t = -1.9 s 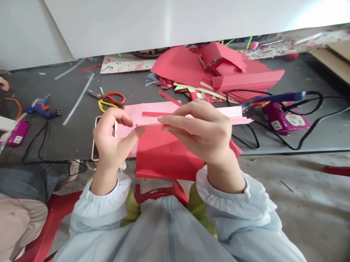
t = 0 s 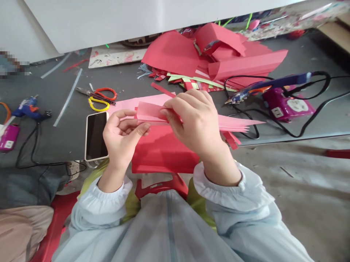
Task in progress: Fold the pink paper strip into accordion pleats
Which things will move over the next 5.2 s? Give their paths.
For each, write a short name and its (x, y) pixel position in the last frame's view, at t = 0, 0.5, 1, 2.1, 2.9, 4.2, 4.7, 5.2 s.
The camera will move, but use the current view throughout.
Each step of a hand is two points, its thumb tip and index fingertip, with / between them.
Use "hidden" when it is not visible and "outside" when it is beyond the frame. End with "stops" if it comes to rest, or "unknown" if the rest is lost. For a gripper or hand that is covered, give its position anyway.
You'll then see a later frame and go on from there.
pleated pink paper strip: (189, 118) (189, 116) (188, 116) (192, 119) (189, 117) (189, 120) (193, 114) (173, 121)
left hand: (151, 126)/(134, 116) (150, 122)/(141, 122) (149, 124)/(139, 126) (151, 130)/(150, 126) (137, 128)/(134, 128) (137, 133)/(135, 129) unknown
right hand: (163, 108)/(165, 115) (169, 104)/(165, 98) (159, 120)/(152, 123) (163, 125)/(159, 131) (166, 123)/(167, 126) (169, 125)/(167, 130) (184, 129)/(174, 135) (162, 131)/(158, 134)

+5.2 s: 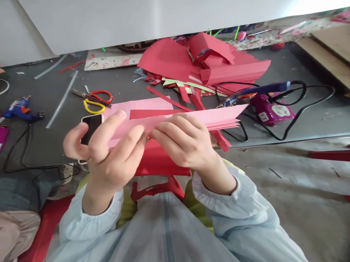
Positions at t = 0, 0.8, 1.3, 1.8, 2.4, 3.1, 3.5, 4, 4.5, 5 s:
pleated pink paper strip: (167, 125) (159, 123) (153, 120) (155, 121) (143, 127) (133, 128) (125, 129) (130, 129) (108, 135) (99, 136)
right hand: (156, 134)/(152, 137) (163, 126)/(160, 130) (170, 122)/(166, 128) (168, 121)/(164, 128) (163, 126)/(160, 134) (173, 122)/(169, 128) (177, 122)/(174, 130) (174, 122)/(170, 129) (173, 126)/(169, 132) (174, 128)/(172, 121)

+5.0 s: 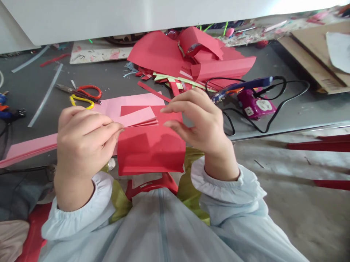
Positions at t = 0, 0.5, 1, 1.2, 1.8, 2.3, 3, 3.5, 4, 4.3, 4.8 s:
pleated pink paper strip: (85, 133) (105, 122) (130, 122) (133, 132) (144, 137) (142, 136) (142, 134) (143, 128) (150, 135) (156, 136) (157, 136)
left hand: (118, 128)/(121, 132) (127, 127)/(129, 134) (121, 135)/(122, 139) (127, 142)/(129, 145) (138, 147)/(141, 151) (140, 143)/(141, 143) (139, 139)/(139, 138) (131, 128)/(134, 126) (124, 136)/(127, 137) (129, 137)/(132, 139) (129, 139)/(130, 140)
right hand: (164, 123)/(162, 117) (160, 119)/(159, 124) (179, 121)/(175, 125) (179, 130)/(177, 133) (188, 133)/(187, 139) (179, 133)/(181, 134) (169, 134)/(167, 133) (168, 120)/(167, 123) (173, 126)/(174, 130) (157, 132)/(160, 133) (150, 134)/(147, 139)

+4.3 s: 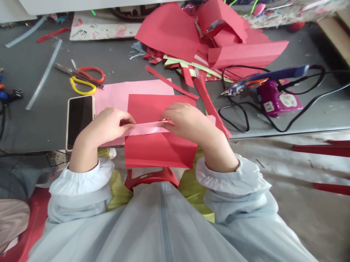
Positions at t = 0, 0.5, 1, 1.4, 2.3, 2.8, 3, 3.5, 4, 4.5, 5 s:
pleated pink paper strip: (161, 127) (162, 127) (162, 129) (165, 128) (164, 134) (161, 129) (153, 120) (151, 103) (150, 104) (170, 110) (166, 105)
left hand: (132, 126)/(134, 128) (131, 128)/(133, 130) (123, 132)/(130, 137) (125, 137)/(130, 139) (128, 145)/(133, 150) (112, 132)/(106, 110) (120, 134)/(110, 111) (116, 123)/(106, 110) (119, 118)/(120, 124) (150, 128)/(136, 133) (143, 116)/(143, 113)
right hand: (162, 123)/(165, 124) (155, 124)/(151, 129) (164, 127)/(155, 131) (169, 129)/(160, 131) (148, 127)/(147, 131) (150, 127)/(147, 130) (149, 118)/(146, 125) (150, 106)/(148, 111) (151, 107)/(150, 107) (144, 118)/(134, 109) (149, 106)/(140, 101)

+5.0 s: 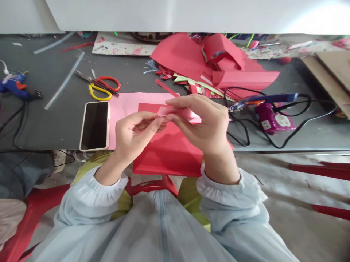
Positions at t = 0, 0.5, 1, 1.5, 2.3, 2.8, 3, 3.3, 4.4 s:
left hand: (164, 122)/(162, 120) (168, 124)/(162, 117) (163, 118)/(159, 118) (158, 111)/(153, 114) (158, 119)/(148, 108) (148, 110)/(140, 113) (140, 109)/(129, 109) (138, 107)/(127, 108) (144, 115)/(138, 120)
right hand: (169, 114)/(163, 109) (173, 109)/(169, 112) (172, 111)/(162, 113) (171, 113)/(165, 111) (174, 111)/(162, 108) (167, 115)/(157, 113) (170, 112)/(163, 112) (171, 111)/(167, 115) (169, 118)/(162, 123)

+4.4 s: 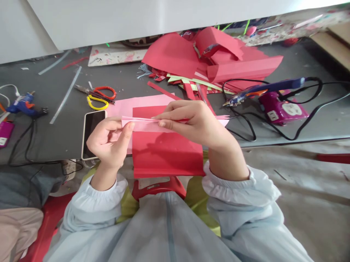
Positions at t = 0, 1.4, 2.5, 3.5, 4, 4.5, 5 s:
pleated pink paper strip: (172, 122) (173, 121) (154, 111) (132, 113) (133, 112) (143, 112) (150, 115)
left hand: (133, 124)/(128, 129) (129, 132)/(123, 138) (110, 128)/(94, 115) (75, 131)/(59, 132) (82, 128)/(63, 123) (101, 127)/(86, 131) (117, 129)/(102, 135)
right hand: (157, 124)/(153, 128) (164, 128)/(156, 122) (189, 101)/(171, 108) (210, 101)/(207, 106) (212, 104)/(211, 109) (198, 102)/(195, 101) (186, 104)/(179, 107)

